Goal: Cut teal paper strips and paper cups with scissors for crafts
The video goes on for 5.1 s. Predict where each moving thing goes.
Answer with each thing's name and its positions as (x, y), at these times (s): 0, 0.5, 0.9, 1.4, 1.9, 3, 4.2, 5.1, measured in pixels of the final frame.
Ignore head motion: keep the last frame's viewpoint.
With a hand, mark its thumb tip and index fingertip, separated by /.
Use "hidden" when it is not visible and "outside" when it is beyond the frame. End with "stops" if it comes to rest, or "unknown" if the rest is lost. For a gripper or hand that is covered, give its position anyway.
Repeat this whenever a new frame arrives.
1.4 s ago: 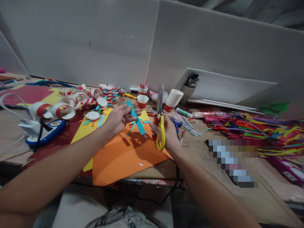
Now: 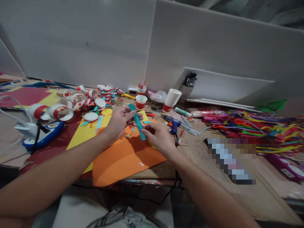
yellow and red handled scissors: (152, 145) (152, 145) (152, 145) (152, 145) (147, 131) (153, 123) stops
long teal paper strip: (138, 122) (136, 121) (137, 121) (136, 118) (128, 112) (130, 109) (136, 112) (137, 112)
left hand: (137, 111)/(135, 111) (142, 117)/(138, 121) (142, 118)/(139, 120) (139, 117)/(138, 118) (130, 110)/(128, 110) (132, 109)/(128, 110) (140, 112)/(136, 118) (141, 116)/(137, 120)
right hand: (141, 129)/(141, 131) (141, 131)/(142, 136) (142, 131)/(142, 135) (141, 132)/(143, 136) (152, 137)/(152, 131) (148, 129)/(147, 123) (141, 127)/(147, 119) (141, 128)/(147, 119)

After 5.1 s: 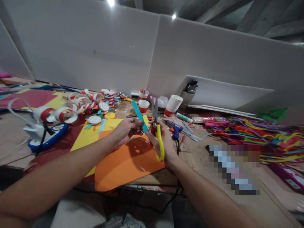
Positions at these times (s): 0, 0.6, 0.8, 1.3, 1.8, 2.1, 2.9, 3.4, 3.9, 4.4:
yellow and red handled scissors: (157, 128) (158, 125) (154, 126) (158, 126) (160, 126) (154, 127) (149, 130) stops
long teal paper strip: (140, 117) (140, 118) (142, 120) (142, 124) (145, 124) (131, 108) (127, 105) stops
left hand: (144, 121)/(140, 125) (144, 121)/(143, 119) (146, 123)/(144, 122) (147, 124)/(145, 123) (149, 128)/(148, 127) (135, 110)/(132, 108) (130, 107)/(127, 106) stops
right hand: (144, 133)/(150, 124) (146, 130)/(150, 122) (143, 134)/(148, 123) (145, 131)/(149, 123) (146, 131)/(151, 125) (146, 129)/(148, 128) (144, 133)/(149, 140) (143, 134)/(146, 140) (142, 136)/(148, 141) (142, 137)/(148, 142)

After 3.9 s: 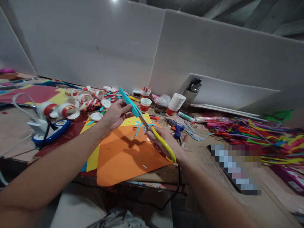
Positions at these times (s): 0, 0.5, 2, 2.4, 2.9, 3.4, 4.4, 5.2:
long teal paper strip: (130, 103) (130, 103) (132, 105) (133, 107) (133, 107) (133, 107) (135, 110) (137, 112)

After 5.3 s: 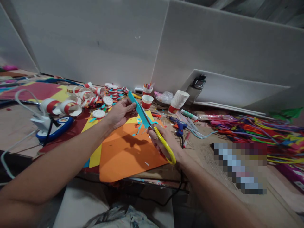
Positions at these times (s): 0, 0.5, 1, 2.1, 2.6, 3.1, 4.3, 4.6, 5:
left hand: (139, 103)/(134, 104) (139, 103)/(135, 104) (135, 99)/(131, 101) (137, 101)/(133, 100) (140, 104)/(135, 103) (140, 104)/(134, 103) (135, 99)/(129, 100) (139, 101)/(133, 102) (136, 101)/(131, 100)

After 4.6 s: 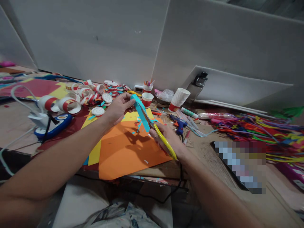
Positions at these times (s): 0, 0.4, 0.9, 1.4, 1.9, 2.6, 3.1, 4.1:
long teal paper strip: (142, 112) (139, 110) (143, 114) (143, 114) (142, 114) (144, 115) (142, 113) (146, 119)

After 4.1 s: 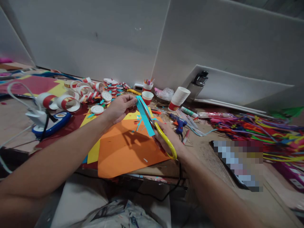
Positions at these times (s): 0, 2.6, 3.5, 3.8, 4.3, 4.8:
yellow and red handled scissors: hidden (153, 126) (162, 120) (163, 119) (163, 119) (169, 117)
long teal paper strip: (145, 117) (144, 121) (145, 120) (145, 115) (140, 113) (135, 120)
left hand: (140, 98)/(136, 102) (142, 105)/(138, 109) (140, 103)/(136, 104) (138, 99)/(145, 105) (141, 106)/(145, 107) (142, 115)/(135, 118)

